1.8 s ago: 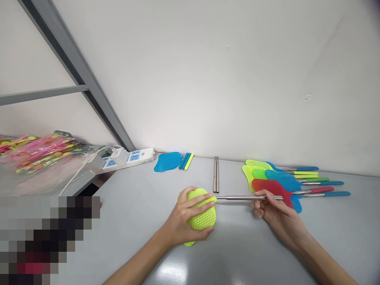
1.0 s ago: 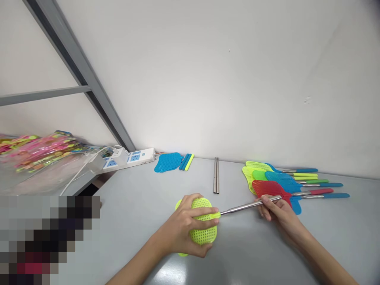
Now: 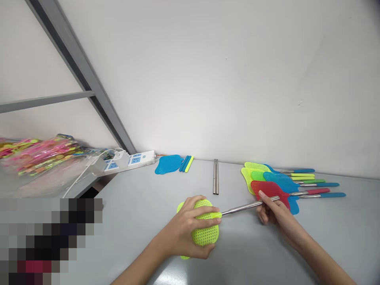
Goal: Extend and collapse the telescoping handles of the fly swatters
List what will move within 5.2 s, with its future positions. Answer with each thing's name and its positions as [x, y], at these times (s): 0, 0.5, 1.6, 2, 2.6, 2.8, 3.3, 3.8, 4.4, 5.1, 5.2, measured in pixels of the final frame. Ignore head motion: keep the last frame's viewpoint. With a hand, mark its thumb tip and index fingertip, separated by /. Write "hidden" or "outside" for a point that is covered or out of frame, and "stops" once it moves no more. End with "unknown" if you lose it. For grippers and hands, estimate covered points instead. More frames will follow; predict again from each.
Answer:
neon yellow fly swatter head: [199, 226] [197, 229] [201, 229] [202, 175] [180, 176] [180, 177] [182, 180] [191, 173] [200, 165] [216, 129] [211, 128]
metal telescoping rod: [251, 206] [249, 208] [253, 213] [256, 192] [228, 213] [226, 219] [222, 215] [224, 209] [230, 209] [229, 193] [227, 192]
left hand: [209, 246]/[224, 224] [205, 248]/[221, 224] [208, 252]/[224, 213] [188, 189]/[187, 176] [192, 191]/[199, 183] [192, 191]/[200, 185] [194, 186]/[198, 183] [202, 178]/[211, 184] [211, 175]/[223, 183] [216, 137]/[231, 140] [214, 133]/[224, 132]
right hand: [260, 191]/[263, 214] [270, 201]/[267, 205] [271, 200]/[290, 223] [274, 192]/[283, 214] [243, 217]/[250, 243] [239, 226]/[242, 250] [231, 226]/[229, 235] [231, 217]/[230, 233] [237, 214]/[241, 231] [234, 201]/[224, 201] [228, 194]/[219, 192]

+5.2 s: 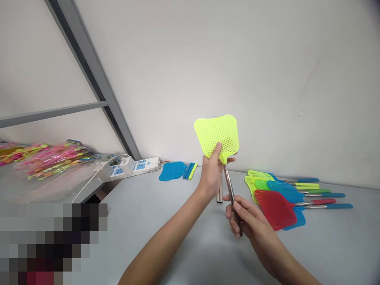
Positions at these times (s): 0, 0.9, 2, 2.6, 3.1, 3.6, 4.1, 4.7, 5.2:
neon yellow fly swatter head: [217, 137] [227, 150] [224, 157] [216, 149] [225, 154] [228, 159] [224, 169] [193, 160] [194, 176]
metal telescoping rod: [233, 199] [259, 227] [272, 223] [263, 209] [274, 220] [284, 224] [308, 220] [261, 195] [261, 191]
left hand: [221, 143]/[230, 141] [235, 157]/[247, 154] [234, 165]/[249, 175] [232, 157]/[249, 166] [244, 163]/[260, 170] [245, 168]/[265, 176] [252, 175]/[277, 185] [205, 161]/[224, 166] [217, 174]/[241, 182]
right hand: [234, 202]/[225, 200] [239, 179]/[242, 189] [244, 178]/[242, 188] [241, 176]/[241, 194] [249, 183]/[254, 199] [254, 189]/[262, 197] [257, 186]/[254, 195] [263, 190]/[244, 198] [274, 191]/[279, 208]

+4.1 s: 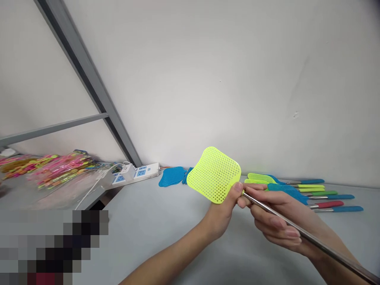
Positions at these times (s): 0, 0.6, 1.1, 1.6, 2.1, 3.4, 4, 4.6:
neon yellow fly swatter head: [214, 175] [185, 167] [186, 183] [188, 182] [193, 175] [351, 180] [371, 180] [366, 176]
metal telescoping rod: [297, 228] [253, 201] [255, 197] [254, 194] [249, 188] [280, 179] [285, 175] [284, 177]
neon yellow handle grip: hidden hidden hidden hidden hidden [199, 170] [224, 173] [226, 177]
left hand: [241, 181]/[266, 191] [197, 168]/[216, 172] [209, 180]/[233, 188] [215, 180]/[233, 187] [216, 172]/[230, 180] [196, 174]/[195, 176] [215, 174]/[220, 179] [216, 175]/[220, 180]
right hand: [248, 192]/[243, 202] [254, 196]/[236, 204] [267, 196]/[273, 214] [263, 194]/[260, 207] [256, 186]/[260, 202] [264, 177]/[256, 175] [271, 167]/[257, 169] [270, 167]/[258, 171]

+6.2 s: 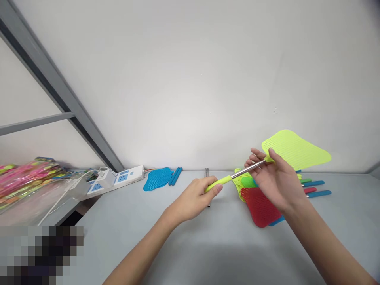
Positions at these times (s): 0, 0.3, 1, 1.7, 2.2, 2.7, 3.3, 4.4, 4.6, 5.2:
neon yellow fly swatter head: [294, 150] [307, 147] [252, 161] [239, 165] [242, 165] [269, 190] [255, 189] [248, 192] stops
metal telescoping rod: [246, 170] [256, 181] [230, 212] [225, 218] [225, 217] [227, 228] [215, 221] [210, 217] [214, 223] [213, 220]
neon yellow handle grip: [218, 184] [234, 199] [221, 239] [217, 249] [216, 249] [210, 245] [200, 236] [197, 228] [201, 236] [199, 233]
left hand: [223, 184]/[214, 197] [238, 202]/[239, 210] [219, 229]/[222, 251] [218, 231]/[225, 250] [217, 230]/[228, 243] [221, 235]/[221, 256] [206, 230]/[199, 248] [204, 225]/[199, 238] [211, 228]/[206, 246] [208, 228]/[200, 245]
right hand: [272, 149]/[258, 149] [290, 144]/[278, 154] [247, 167]/[244, 191] [232, 170]/[232, 194] [265, 147]/[250, 144] [263, 184]/[254, 182] [246, 185]/[241, 184] [241, 186]/[236, 184] [244, 186]/[238, 184] [246, 193]/[238, 186]

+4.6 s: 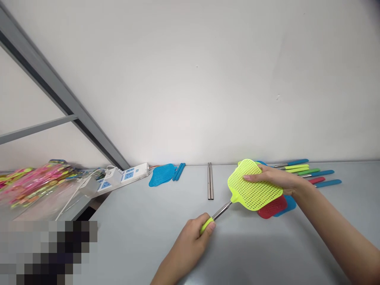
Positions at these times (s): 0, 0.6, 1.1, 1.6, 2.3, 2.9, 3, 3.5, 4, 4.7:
neon yellow fly swatter head: [253, 185] [253, 183] [250, 183] [227, 158] [238, 170] [256, 164] [251, 164] [244, 166] [240, 155] [237, 165]
metal telescoping rod: [217, 215] [216, 212] [213, 208] [210, 200] [226, 218] [229, 206] [227, 209] [231, 215] [232, 209] [232, 222]
neon yellow handle grip: [204, 228] [203, 225] [201, 219] [204, 218] [222, 236] [219, 221] [219, 225] [225, 235] [225, 239] [228, 246]
left hand: [214, 220]/[209, 237] [211, 220]/[204, 236] [204, 217]/[202, 228] [211, 211]/[208, 226] [224, 220]/[226, 242] [222, 212]/[220, 232] [224, 216]/[223, 238] [223, 219]/[223, 246] [225, 220]/[235, 239] [223, 233]/[231, 257]
right hand: [245, 178]/[240, 177] [247, 185]/[240, 179] [244, 184]/[238, 178] [255, 155]/[234, 167] [226, 174]/[232, 194] [240, 167]/[242, 189] [236, 169]/[239, 190] [234, 173]/[239, 194] [246, 162]/[236, 186] [239, 171]/[241, 201]

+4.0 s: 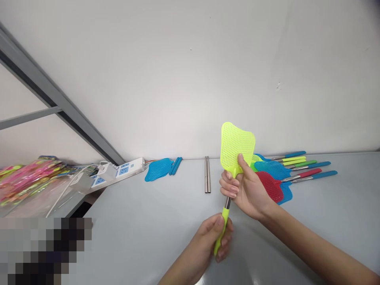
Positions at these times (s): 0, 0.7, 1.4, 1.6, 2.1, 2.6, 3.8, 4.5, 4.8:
neon yellow fly swatter head: [237, 147] [233, 158] [227, 157] [236, 153] [263, 155] [252, 156] [263, 152] [244, 156] [201, 159]
metal telescoping rod: [228, 203] [228, 215] [223, 216] [220, 205] [233, 206] [233, 205] [239, 212] [234, 212] [219, 210]
neon yellow handle grip: [221, 232] [224, 239] [220, 244] [215, 223] [222, 229] [226, 239] [232, 240] [233, 245] [235, 249]
left hand: [221, 213]/[232, 232] [219, 226]/[227, 250] [220, 221]/[228, 241] [215, 214]/[223, 233] [222, 225]/[222, 250] [221, 229]/[220, 259] [230, 237]/[234, 258] [232, 234]/[243, 261] [235, 243]/[247, 253]
right hand: [243, 154]/[232, 179] [236, 163]/[237, 194] [227, 169]/[228, 197] [228, 165]/[223, 187] [233, 168]/[243, 192] [229, 169]/[241, 192] [231, 167]/[235, 190] [220, 174]/[226, 193] [209, 185]/[205, 194]

